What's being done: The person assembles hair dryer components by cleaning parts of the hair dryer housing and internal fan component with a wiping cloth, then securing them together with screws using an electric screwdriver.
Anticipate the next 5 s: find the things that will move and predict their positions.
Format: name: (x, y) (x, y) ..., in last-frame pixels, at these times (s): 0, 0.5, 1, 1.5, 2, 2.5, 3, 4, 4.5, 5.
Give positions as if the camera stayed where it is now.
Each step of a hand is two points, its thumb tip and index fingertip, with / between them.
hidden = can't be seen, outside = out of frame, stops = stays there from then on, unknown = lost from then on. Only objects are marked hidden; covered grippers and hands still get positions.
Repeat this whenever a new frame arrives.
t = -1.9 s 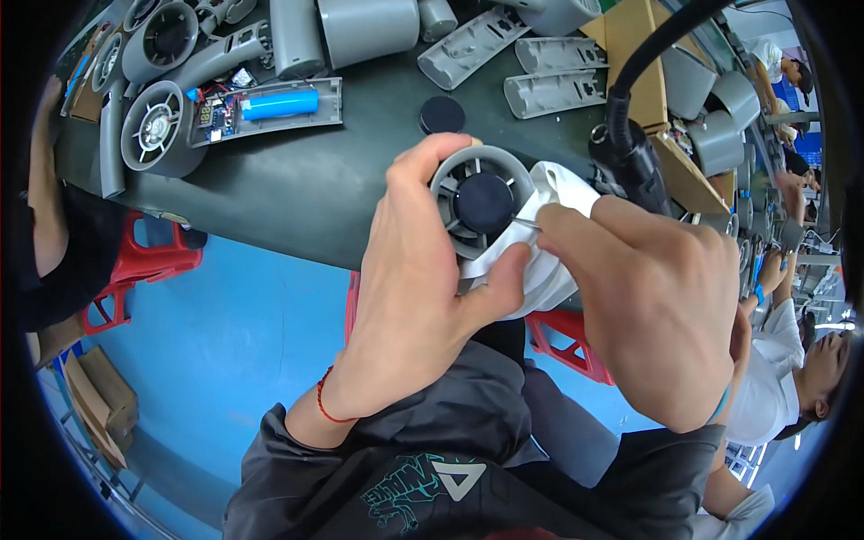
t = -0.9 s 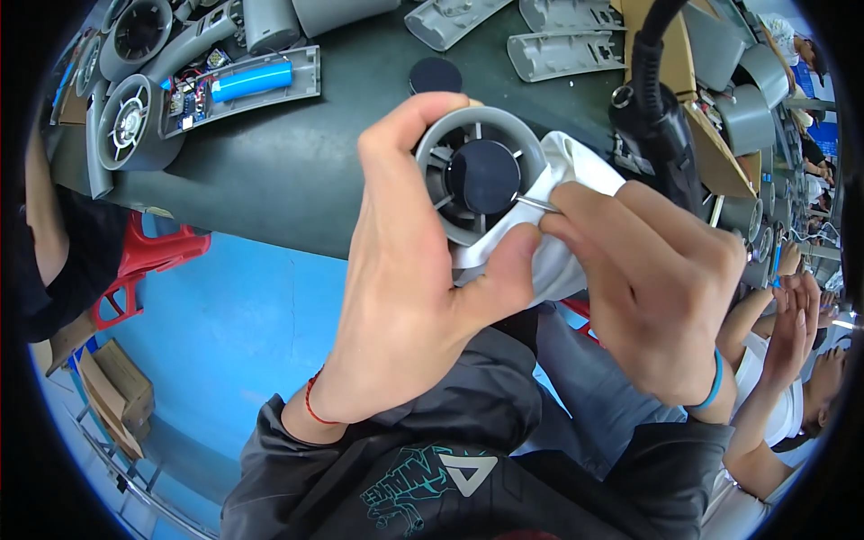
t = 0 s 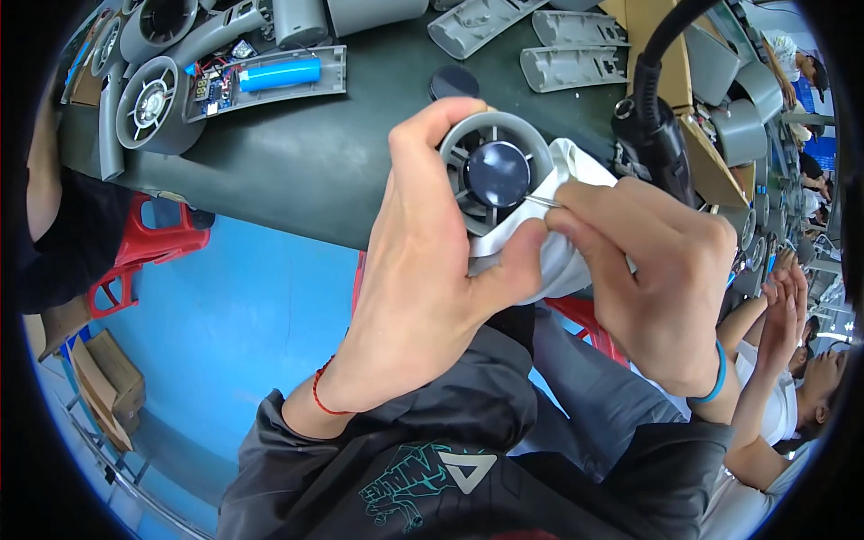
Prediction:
gray handheld fan: (502, 186) (504, 181) (543, 174) (517, 183) (498, 193) (497, 197) (548, 226) stops
white wiping cloth: (556, 227) (551, 224) (520, 233) (494, 216) (482, 218) (475, 210) (503, 238) (386, 102) (324, 122) (323, 149)
metal tweezers: (547, 202) (566, 192) (583, 187) (566, 189) (561, 203) (540, 220) (524, 224) (483, 237) (522, 166) (517, 169)
round black cap: (497, 174) (500, 158) (516, 173) hidden hidden hidden hidden hidden (419, 68) (419, 68)
left hand: (511, 223)/(467, 111) (512, 214)/(459, 111) (508, 207)/(538, 140) (463, 183)/(495, 130) (452, 168)/(470, 140) (449, 152)/(470, 133) (428, 71)/(450, 53) (393, 148)/(398, 106) (304, 121)/(310, 70) (263, 114)/(292, 81)
right hand: (577, 230)/(572, 212) (584, 221)/(581, 198) (540, 213)/(559, 166) (518, 225)/(563, 186) (524, 225)/(559, 193) (524, 225)/(548, 204) (502, 315)/(518, 306) (437, 234)/(462, 174) (505, 173)/(515, 148) (511, 176)/(522, 164)

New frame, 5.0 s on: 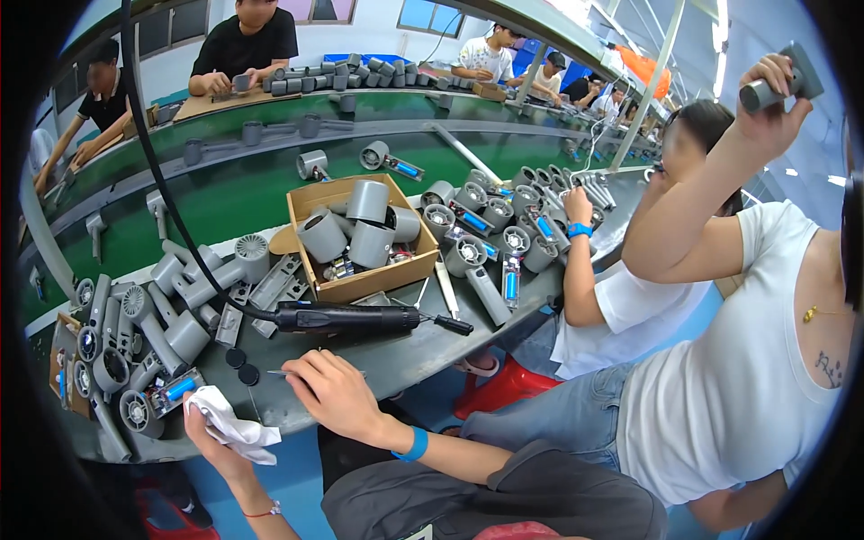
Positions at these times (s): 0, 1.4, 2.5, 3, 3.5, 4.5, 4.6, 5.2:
gray handheld fan: (787, 78) hidden (462, 281) (285, 425) (288, 394) (344, 377) (342, 377) (323, 373)
white wiping cloth: (232, 423) (229, 406) (223, 388) stops
metal tweezers: (286, 374) (295, 354) stops
black electric screwdriver: (351, 320) (351, 320) (368, 267) (399, 236) (316, 280) (263, 362) (256, 367) (283, 334)
left hand: (185, 410)/(188, 389) (225, 392)/(213, 385) (467, 361)/(471, 304) (306, 416)/(323, 447) (315, 416)/(278, 385) (316, 418)/(289, 380) (315, 417)/(288, 380) (312, 409)/(286, 376)
right hand: (292, 378)/(292, 369) (313, 384)/(287, 369) (357, 247)/(344, 253) (478, 170)/(364, 186) (431, 192)/(265, 233) (235, 286)/(203, 327) (237, 300)/(207, 338) (358, 263)/(249, 290)

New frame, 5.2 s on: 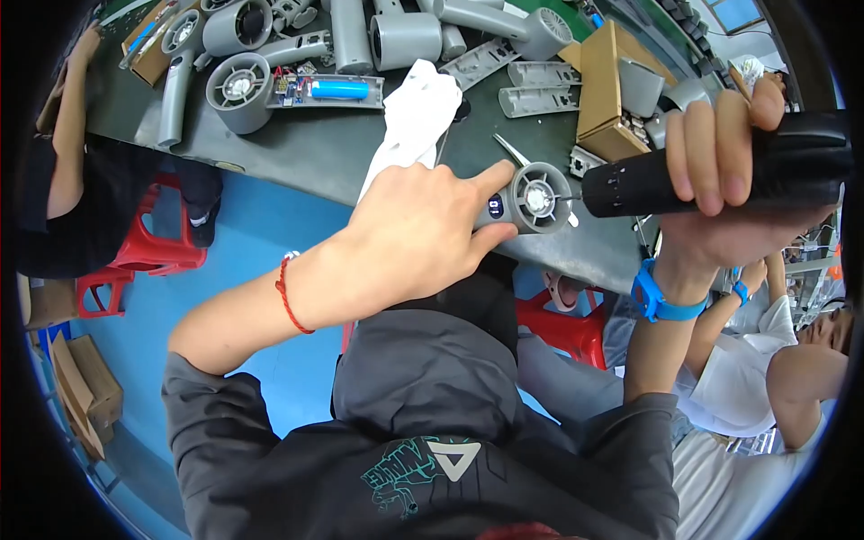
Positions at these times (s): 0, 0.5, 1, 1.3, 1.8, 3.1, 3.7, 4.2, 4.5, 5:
gray handheld fan: (524, 201) (526, 205) (524, 205) (526, 205) (520, 204) (624, 252) (649, 277) (726, 358) (704, 318) (645, 305)
black electric screwdriver: (722, 170) (683, 167) (655, 170) (665, 173) (707, 173) (578, 161) stops
left hand: (499, 231)/(494, 173) (499, 235)/(493, 178) (494, 236)/(493, 176) (499, 238)/(497, 175) (498, 238)/(487, 178) (623, 267)/(599, 226) (581, 341)/(604, 271) (511, 234)/(518, 215) (505, 230)/(512, 216) (621, 332)/(683, 248)
right hand: (844, 229)/(765, 108) (818, 235)/(722, 130) (791, 221)/(708, 128) (794, 227)/(710, 130) (828, 202)/(772, 132) (623, 281)/(640, 234) (665, 300)/(642, 265) (728, 383)/(733, 344) (719, 342)/(701, 293) (657, 317)/(651, 250)

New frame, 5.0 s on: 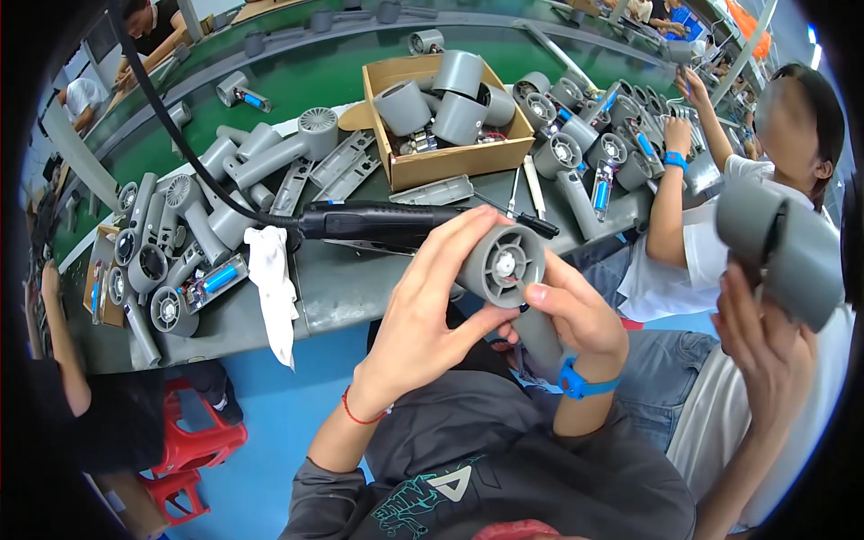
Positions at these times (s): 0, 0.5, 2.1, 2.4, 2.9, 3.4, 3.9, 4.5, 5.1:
gray handheld fan: (510, 281) (506, 281) (516, 198) (587, 170) hidden hidden hidden hidden hidden
gray handheld fan: (566, 175) (566, 175) (566, 175) (566, 175) (566, 175) (566, 175) (572, 174) (567, 177) (526, 196)
black electric screwdriver: (389, 224) (389, 224) (389, 224) (389, 224) (380, 205) (376, 208) (387, 216) stops
left hand: (507, 315)/(493, 215) (508, 303)/(494, 225) (483, 224)/(458, 149) (524, 226)/(500, 115) (387, 310)/(389, 285) (369, 282)/(362, 263) (362, 279)/(358, 261) (370, 279)/(366, 265) (368, 281)/(365, 267)
right hand: (527, 284)/(503, 225) (532, 279)/(497, 236) (516, 199)/(516, 217) (584, 183)/(574, 223) (414, 234)/(414, 177) (429, 230)/(427, 192) (568, 200)/(593, 186) (553, 200)/(579, 189) (503, 234)/(532, 198)

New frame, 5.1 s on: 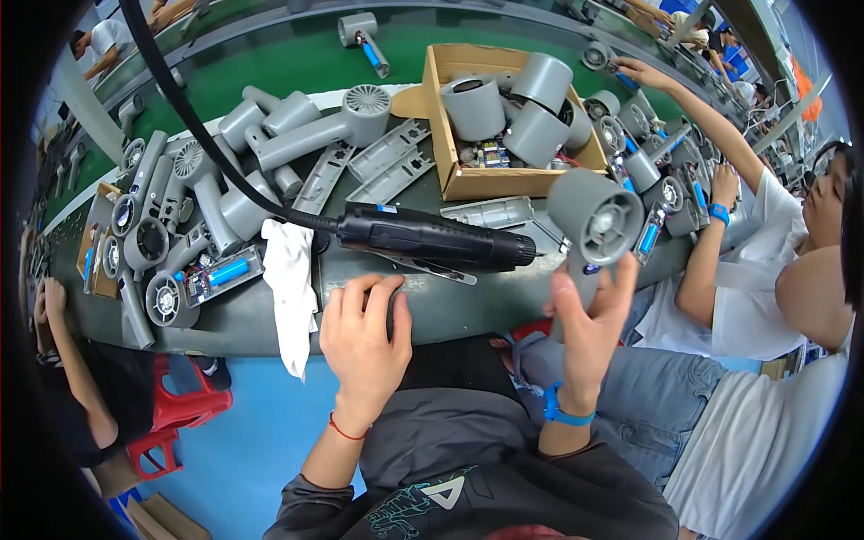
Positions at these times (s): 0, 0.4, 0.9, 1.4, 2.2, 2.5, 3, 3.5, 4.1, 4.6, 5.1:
gray handheld fan: (590, 239) (617, 251) (710, 330) (720, 433) (650, 216) (640, 212) (630, 220) (611, 200) (641, 203) stops
white wiping cloth: (290, 289) (290, 289) (288, 251) (205, 317) (318, 337) (312, 334) (310, 331) (300, 331) (343, 355) (355, 314) (365, 282)
round black cap: hidden hidden hidden (264, 246) hidden hidden hidden hidden (375, 372) (430, 348) (496, 314)
round black cap: (323, 239) (323, 239) (323, 239) (323, 239) (317, 255) (315, 260) hidden hidden hidden hidden hidden
left hand: (398, 298)/(399, 284) (406, 298)/(404, 280) (309, 281)/(296, 255) (160, 311)/(164, 293) (344, 266)/(316, 243) (331, 272)/(308, 250) (324, 271)/(305, 250) (317, 278)/(303, 250) (377, 339)/(362, 309) (478, 383)/(502, 337) (341, 260)/(329, 238)
right hand: (560, 278)/(596, 242) (660, 290)/(577, 278) (698, 496)/(736, 427) (711, 451)/(706, 409) (677, 239)/(628, 228) (660, 206)/(620, 215) (649, 228)/(616, 228) (626, 204)/(611, 219) (440, 317)/(404, 288) (500, 276)/(485, 298) (492, 254)/(472, 263)

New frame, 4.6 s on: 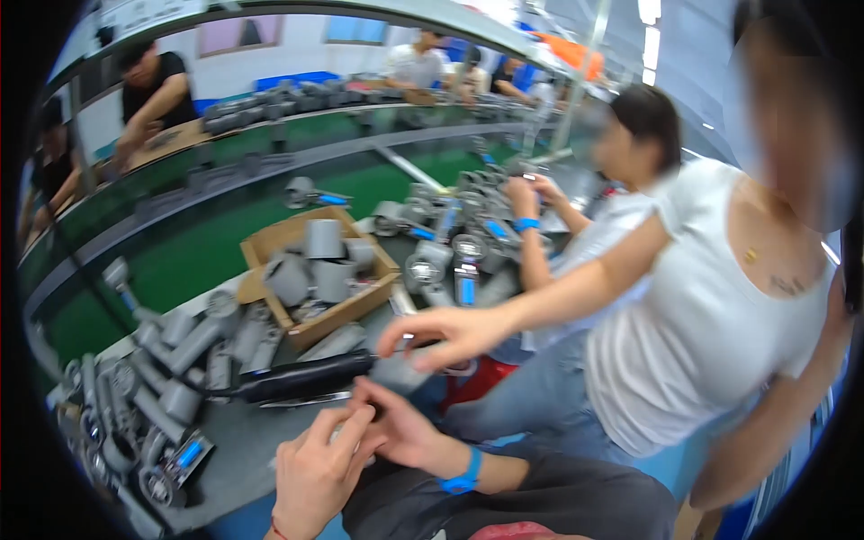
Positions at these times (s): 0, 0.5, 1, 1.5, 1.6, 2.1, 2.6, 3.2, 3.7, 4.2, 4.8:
white wiping cloth: (286, 449) (284, 427) (280, 427) (281, 428) (281, 429) (280, 428) (280, 431) (282, 442) stops
round black cap: (316, 433) (334, 400) (335, 364) (353, 378) (361, 378) (372, 378) (390, 383) (420, 377) (431, 377) (445, 378) (447, 375)
left hand: (379, 451)/(366, 415) (259, 420)/(244, 408) (262, 421)/(248, 409) (260, 423)/(249, 412) (259, 423)/(249, 412) (257, 423)/(247, 413) (253, 424)/(246, 414) (263, 431)/(248, 428) unknown
right hand: (364, 382)/(362, 400) (340, 371)/(331, 382) (356, 322)/(328, 319) (369, 334)/(343, 330) (372, 336)/(348, 333) (388, 339)/(360, 338) (409, 339)/(367, 330) (432, 343)/(412, 340) (438, 353)/(420, 344) (448, 365)/(432, 345) (451, 355)/(439, 347)

